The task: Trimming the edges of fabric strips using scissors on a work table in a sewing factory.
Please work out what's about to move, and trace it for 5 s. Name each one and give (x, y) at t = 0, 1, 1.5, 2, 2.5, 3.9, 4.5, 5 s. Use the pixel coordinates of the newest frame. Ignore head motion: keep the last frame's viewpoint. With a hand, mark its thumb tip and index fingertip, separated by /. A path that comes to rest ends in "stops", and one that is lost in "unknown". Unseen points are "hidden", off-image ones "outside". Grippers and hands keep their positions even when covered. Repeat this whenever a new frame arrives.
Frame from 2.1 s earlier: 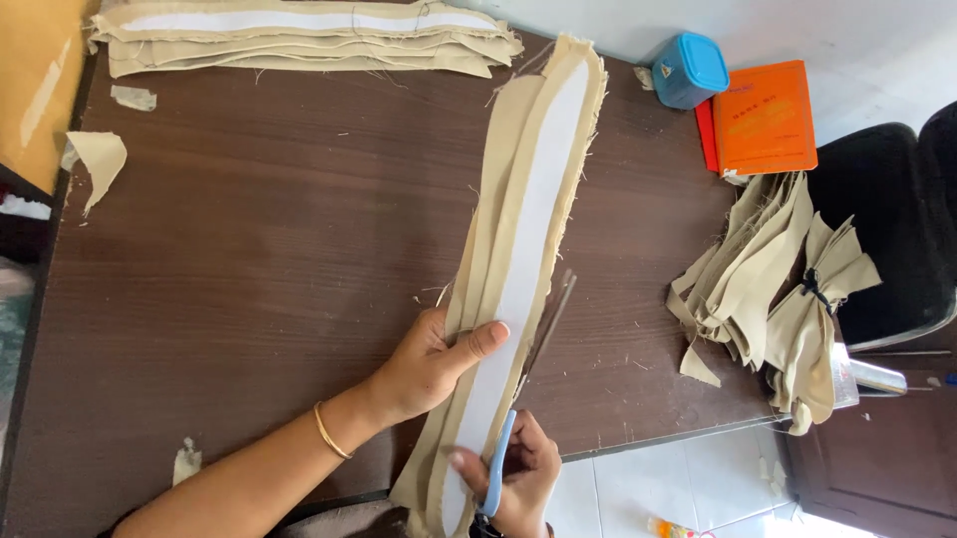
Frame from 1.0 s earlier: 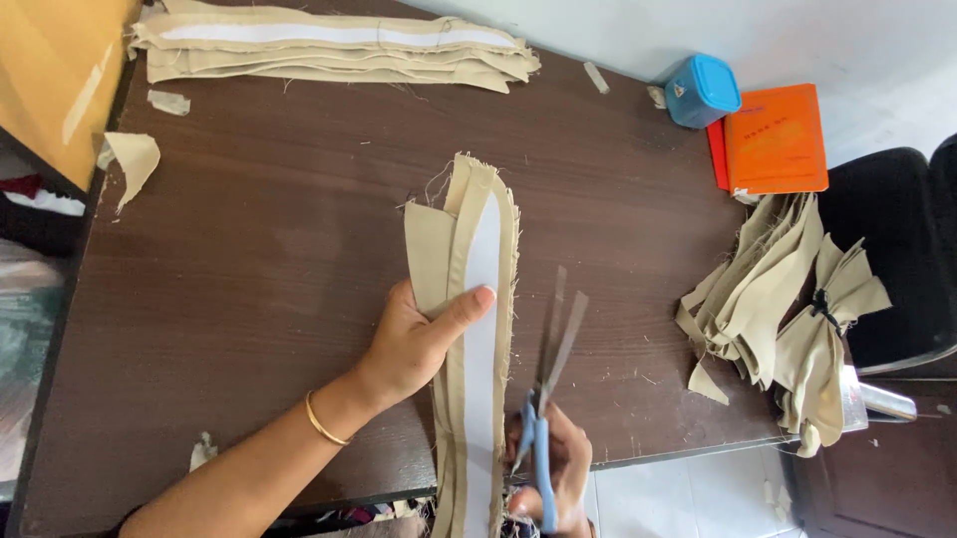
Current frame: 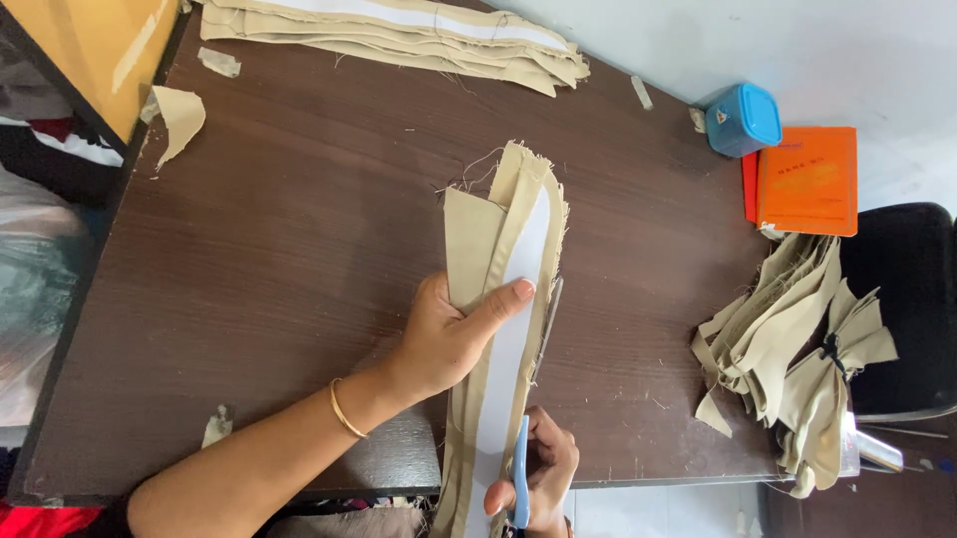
blue-handled scissors: (531, 392) (532, 388) (536, 396) (537, 380) (545, 394) (568, 371) (582, 375) (609, 382)
beige fabric collar strip with white interfacing: (493, 374) (493, 370) (498, 375) (497, 374) (504, 386) (516, 395) (518, 395) (522, 401)
left hand: (528, 286)/(500, 324) (529, 287)/(510, 321) (534, 295)/(509, 332) (531, 292)/(542, 296) (542, 311)/(545, 329) (555, 332)/(519, 362) (555, 334)/(525, 364) (560, 345)/(536, 377)
right hand: (493, 501)/(527, 465) (487, 489)/(524, 460) (503, 504)/(530, 465) (489, 481)/(525, 454) (506, 500)/(544, 463) (524, 469)/(553, 448) (538, 459)/(569, 451) (604, 500)/(586, 451)

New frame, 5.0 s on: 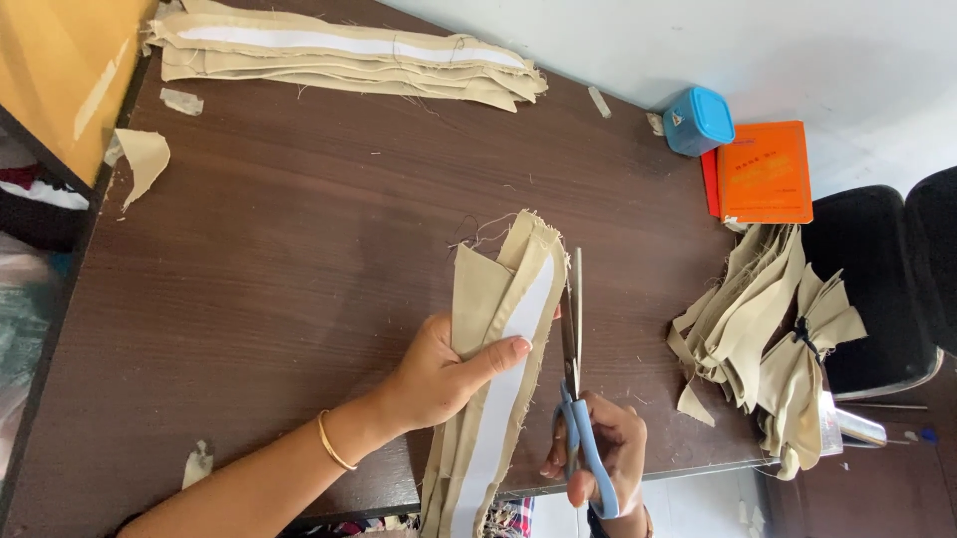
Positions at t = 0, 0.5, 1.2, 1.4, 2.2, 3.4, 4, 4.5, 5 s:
blue-handled scissors: (574, 378) (572, 368) (593, 364) (592, 370) (597, 363) (658, 320) (665, 320) (672, 323) (678, 321)
left hand: (523, 347)/(503, 380) (527, 352)/(481, 382) (529, 350)/(556, 316) (527, 349)/(556, 315) (528, 349)/(557, 315) (528, 357)/(561, 331) (529, 358)/(559, 332) (528, 361)/(561, 343) (528, 362)/(559, 340)
right hand: (573, 492)/(560, 448) (561, 484)/(559, 439) (568, 468)/(587, 442) (591, 491)/(573, 437) (581, 470)/(590, 432) (695, 424)/(717, 389) (698, 424)/(724, 388) (700, 422)/(731, 384) (699, 405)/(739, 384)

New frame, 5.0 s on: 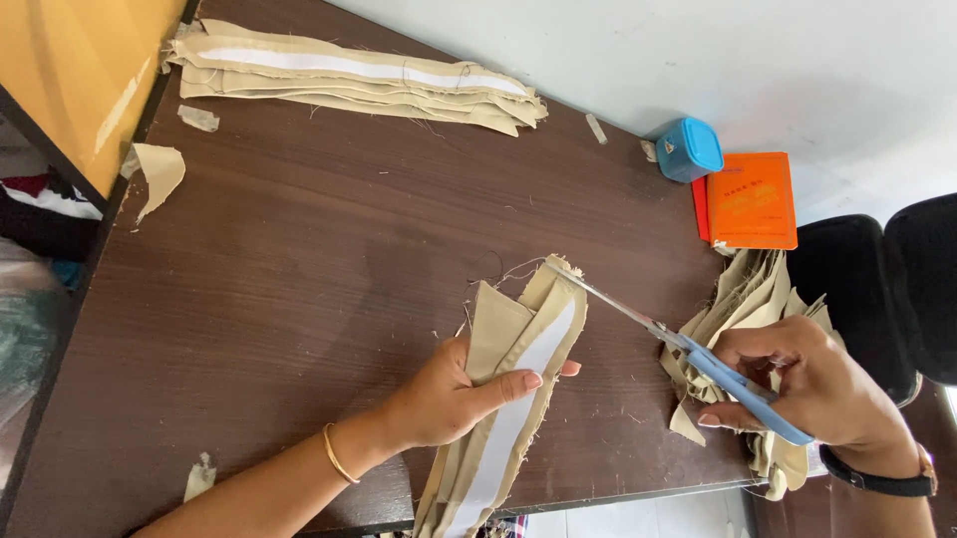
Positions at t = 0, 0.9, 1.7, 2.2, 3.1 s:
blue-handled scissors: (674, 341) (680, 336) (690, 336) (713, 335) (596, 265)
beige fabric collar strip with white interfacing: (498, 424) (499, 431) (494, 432) (492, 432) (408, 337)
left hand: (536, 378)/(565, 357) (536, 386)/(572, 363) (535, 385)/(570, 366) (534, 384)/(567, 370) (386, 191)/(421, 182)
right hand: (694, 422)/(732, 403) (706, 425)/(750, 400) (729, 431)/(770, 399) (744, 425)/(794, 400) (611, 310)/(624, 295)

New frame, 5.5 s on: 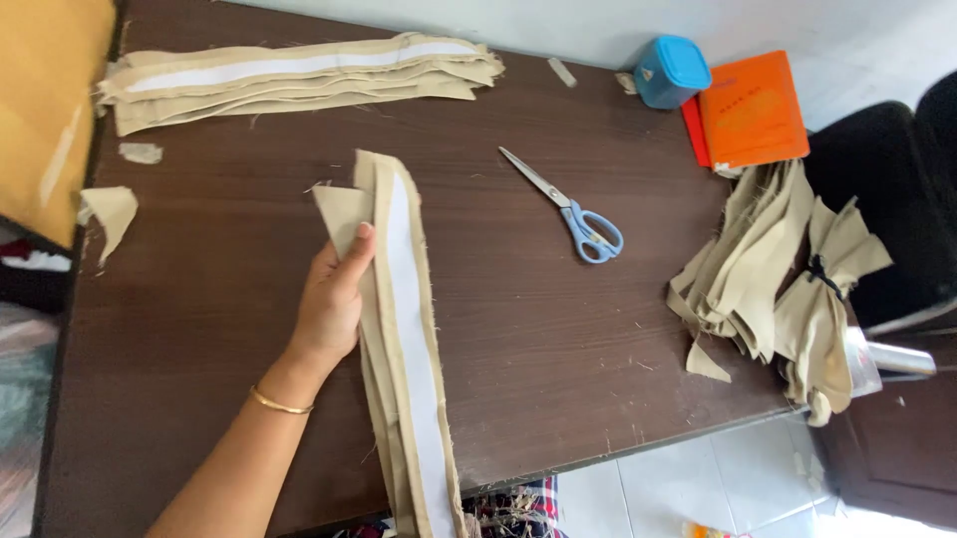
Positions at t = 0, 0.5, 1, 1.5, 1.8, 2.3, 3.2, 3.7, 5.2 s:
beige fabric collar strip with white interfacing: (404, 356) (391, 281) (477, 270) (499, 280) (500, 281) (500, 281) (525, 288) (531, 295) (491, 365)
left hand: (366, 216)/(388, 227) (287, 201)/(267, 160) (374, 242)/(329, 175) (364, 231)/(352, 191) (357, 227)/(343, 197) (357, 221)/(358, 200) (359, 246)/(394, 224) (371, 232)/(389, 206) (402, 260)/(411, 261)
right hand: outside/(435, 486) (450, 353)/(451, 287) (389, 246)/(378, 193) (413, 232)/(388, 215) (410, 233)/(388, 216) (404, 234)/(387, 218) (433, 227)/(415, 203) (426, 231)/(410, 221) (413, 259)/(417, 259)

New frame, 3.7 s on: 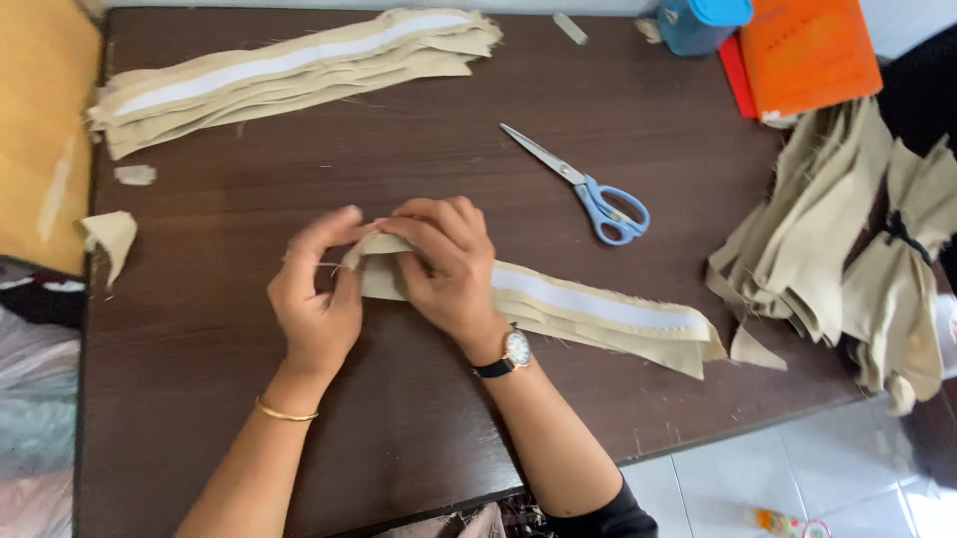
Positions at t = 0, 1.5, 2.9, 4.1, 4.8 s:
beige fabric collar strip with white interfacing: (523, 296) (488, 373) (392, 229) (281, 285) (245, 313)
left hand: (345, 242)/(355, 214) (386, 266)/(396, 267) (146, 218)/(156, 231) (441, 225)/(455, 214) (424, 230)/(429, 209)
right hand: (404, 235)/(381, 228) (397, 264)/(402, 264) (644, 175)/(694, 154) (494, 209)/(493, 185) (450, 224)/(451, 216)

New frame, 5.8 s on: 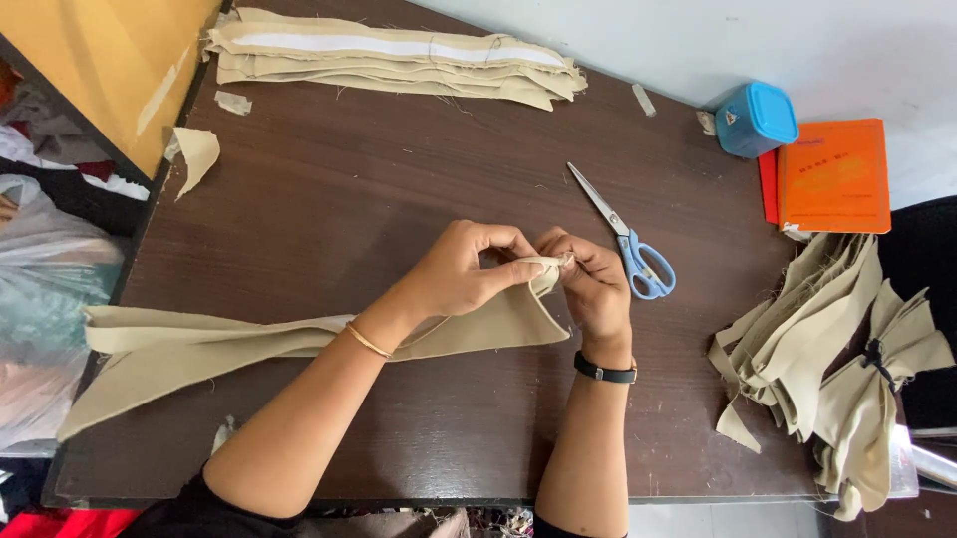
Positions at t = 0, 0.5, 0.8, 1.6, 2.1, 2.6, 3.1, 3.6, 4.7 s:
beige fabric collar strip with white interfacing: (321, 335) (326, 320) (326, 323) (357, 355) (352, 353) (362, 340) (345, 310) (400, 285) (434, 302)
left hand: (545, 272)/(541, 276) (533, 237)/(534, 261) (526, 236)/(516, 267) (542, 246)/(546, 262) (548, 252)/(546, 268) (539, 241)/(541, 234) (496, 231)/(504, 215) (518, 257)/(522, 254) (552, 336)/(544, 296)
right hand: (557, 256)/(547, 280) (568, 246)/(552, 276) (562, 246)/(545, 276) (563, 230)/(558, 252) (559, 226)/(554, 244) (598, 217)/(585, 217) (601, 231)/(592, 225) (599, 234)/(593, 237) (616, 276)/(621, 268)

